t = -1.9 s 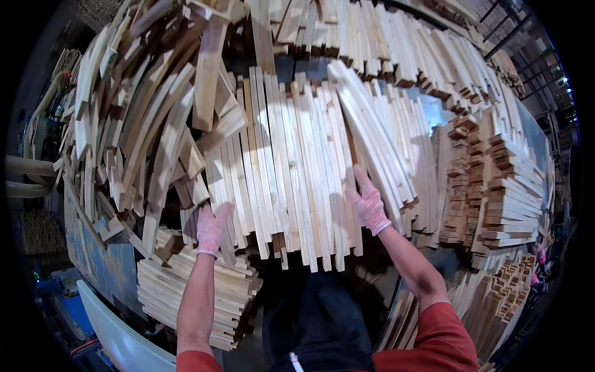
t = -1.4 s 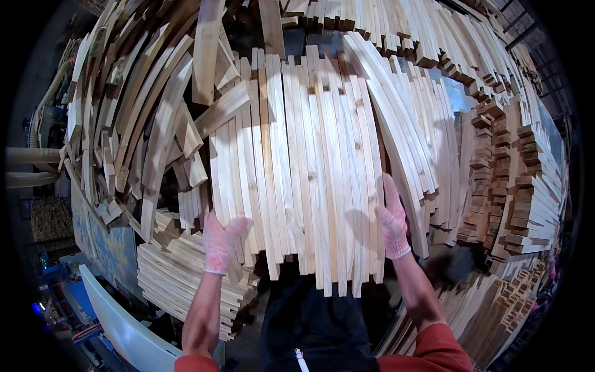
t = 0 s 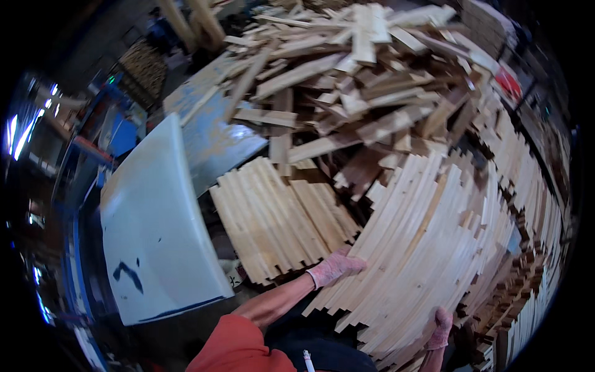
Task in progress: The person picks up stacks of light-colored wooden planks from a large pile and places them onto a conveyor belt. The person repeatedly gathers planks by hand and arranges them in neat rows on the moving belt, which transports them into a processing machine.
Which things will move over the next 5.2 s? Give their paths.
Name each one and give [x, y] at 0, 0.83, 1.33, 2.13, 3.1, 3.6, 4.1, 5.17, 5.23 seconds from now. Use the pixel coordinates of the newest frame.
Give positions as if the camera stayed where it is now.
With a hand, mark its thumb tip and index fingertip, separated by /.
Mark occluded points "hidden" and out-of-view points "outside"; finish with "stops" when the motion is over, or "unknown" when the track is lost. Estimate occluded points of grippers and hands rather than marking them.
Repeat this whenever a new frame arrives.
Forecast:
wide batch of pale wooden strips: [418, 253] [165, 283] [125, 269] [87, 284] [80, 278] stops
narrow bundle of pale wooden strips: [481, 227] [481, 227] [481, 227] [481, 227] [481, 227] [481, 227] [481, 227] [479, 223] [474, 217]
left hand: [363, 267]/[361, 251] [146, 302]/[157, 301] [116, 278]/[117, 278] [87, 291]/[84, 290] [107, 312]/[114, 309] [191, 344]/[202, 343] [281, 313]/[293, 309] [474, 243]/[463, 227] [475, 244]/[465, 228]
right hand: [439, 310]/[437, 310] [200, 264]/[202, 260] [138, 261]/[144, 252] [94, 283]/[99, 278] [128, 313]/[132, 308] [256, 360]/[249, 357] [330, 347]/[335, 346] [486, 235]/[487, 240] [482, 230]/[483, 235]

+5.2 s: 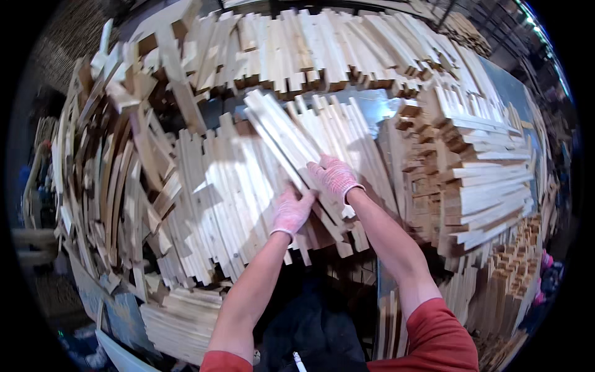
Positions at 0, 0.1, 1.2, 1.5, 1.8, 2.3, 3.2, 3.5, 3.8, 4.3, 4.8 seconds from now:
narrow bundle of pale wooden strips: [297, 160] [286, 162] outside outside outside hidden hidden hidden hidden hidden hidden
medium batch of pale wooden strips: [244, 191] [244, 191] [244, 191] [244, 191] [244, 191] [244, 191] [245, 200] [246, 203] [254, 229] [252, 229] [258, 236]
left hand: [307, 193]/[284, 188] [310, 193]/[288, 187] outside outside outside outside [218, 255]/[228, 252] [223, 261]/[229, 255] [226, 284]/[233, 277] [218, 280]/[228, 278] [225, 283]/[231, 280]
right hand: [311, 171]/[324, 162] [301, 171]/[315, 163] outside outside outside [252, 361]/[244, 355] [298, 226]/[307, 198] [300, 230]/[308, 203] [310, 256]/[317, 233] [303, 260]/[316, 240] [304, 258]/[322, 241]

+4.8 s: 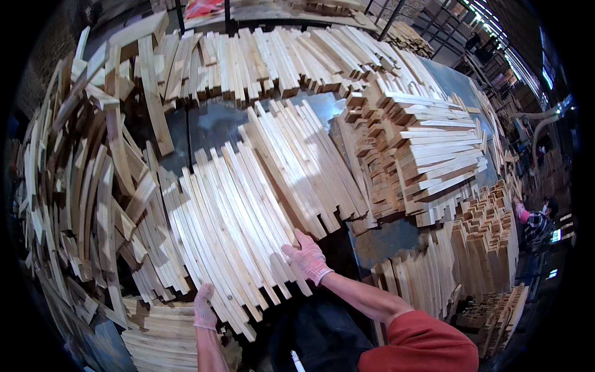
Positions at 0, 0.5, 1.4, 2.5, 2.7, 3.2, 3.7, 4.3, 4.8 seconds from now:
medium batch of pale wooden strips: [237, 228] [237, 237] [245, 364] outside outside hidden hidden hidden hidden
left hand: [207, 286]/[212, 283] [209, 298]/[220, 290] outside unknown
right hand: [284, 247]/[299, 230] [279, 237]/[280, 236] [320, 335]/[318, 329] outside outside unknown

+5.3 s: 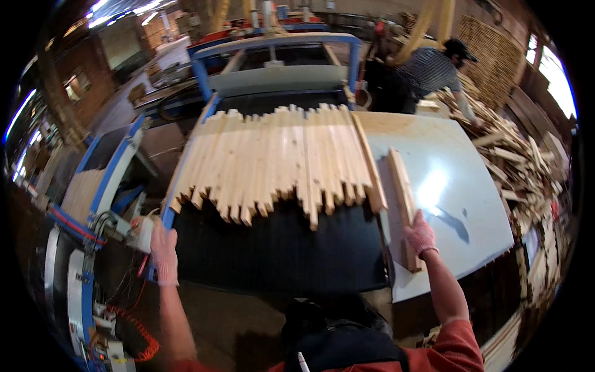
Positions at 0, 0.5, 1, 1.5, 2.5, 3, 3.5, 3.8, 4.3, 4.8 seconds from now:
single wooden strip: [368, 160] [368, 160] [358, 141] hidden hidden hidden hidden hidden hidden hidden
small batch of pale wooden strips: hidden hidden hidden hidden [524, 219] [524, 219] [524, 219] [525, 221] [527, 226] [529, 242]
long flat wooden board: hidden hidden hidden hidden hidden [535, 215] [535, 215] [535, 215] [535, 215] [539, 229]
left hand: [172, 232]/[161, 224] [349, 308]/[361, 304] [356, 314]/[360, 306] [364, 305]/[370, 300] [495, 311]/[487, 317] [524, 259]/[520, 259] [508, 216]/[502, 207] [507, 214]/[502, 212] [510, 226]/[505, 226] [520, 254]/[515, 248]
right hand: [410, 228]/[421, 212] [394, 215]/[409, 193] [362, 171]/[365, 171] [368, 204]/[366, 188] [473, 325]/[475, 328] [504, 299]/[504, 301] [519, 249]/[518, 251] [521, 233]/[522, 235] [523, 238]/[525, 237] [530, 259]/[527, 259]

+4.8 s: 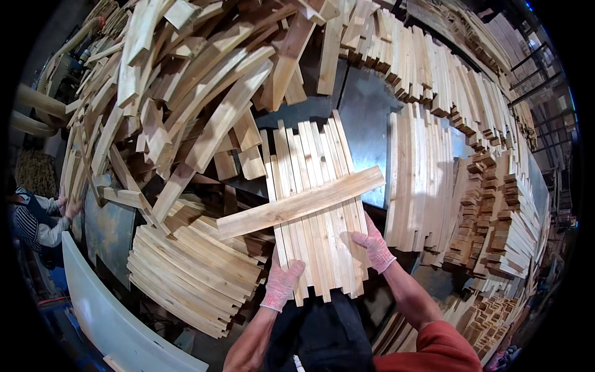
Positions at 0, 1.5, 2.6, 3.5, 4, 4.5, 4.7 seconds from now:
small batch of pale wooden strips: [314, 209] outside outside outside stops
long flat wooden board: [302, 203] outside outside hidden hidden hidden hidden
left hand: [301, 261]/[285, 244] outside outside outside outside outside outside
right hand: [351, 234]/[355, 210] outside/[220, 365] outside/[139, 366] outside outside outside outside

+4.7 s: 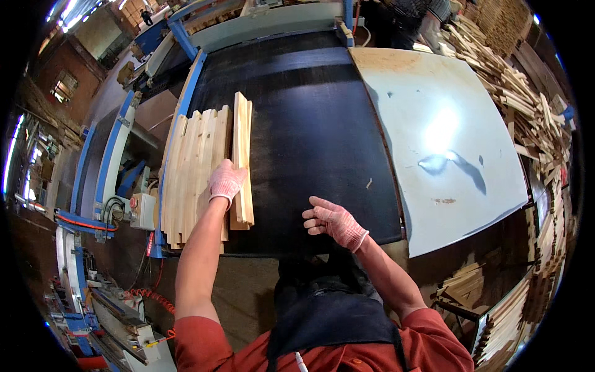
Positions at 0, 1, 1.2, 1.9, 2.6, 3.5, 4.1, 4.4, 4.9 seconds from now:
long flat wooden board: [243, 158] [227, 160] [232, 156] hidden hidden hidden hidden hidden hidden
short flat wooden board: hidden hidden hidden outside outside [462, 369] [486, 331] [485, 322] [490, 310]
left hand: [242, 170]/[230, 170] [224, 175]/[211, 168] [231, 174]/[217, 168] [340, 144]/[324, 127] [516, 234]/[517, 232] [497, 298]/[495, 295] [501, 297]/[497, 296] [503, 293]/[501, 286] [514, 282]/[505, 286]
right hand: [315, 210]/[311, 200] [327, 224]/[319, 215] [328, 223]/[317, 214] [426, 263]/[418, 246] [436, 315]/[435, 317] outside [491, 343]/[488, 349] [478, 361]/[470, 369] [485, 351]/[483, 354]

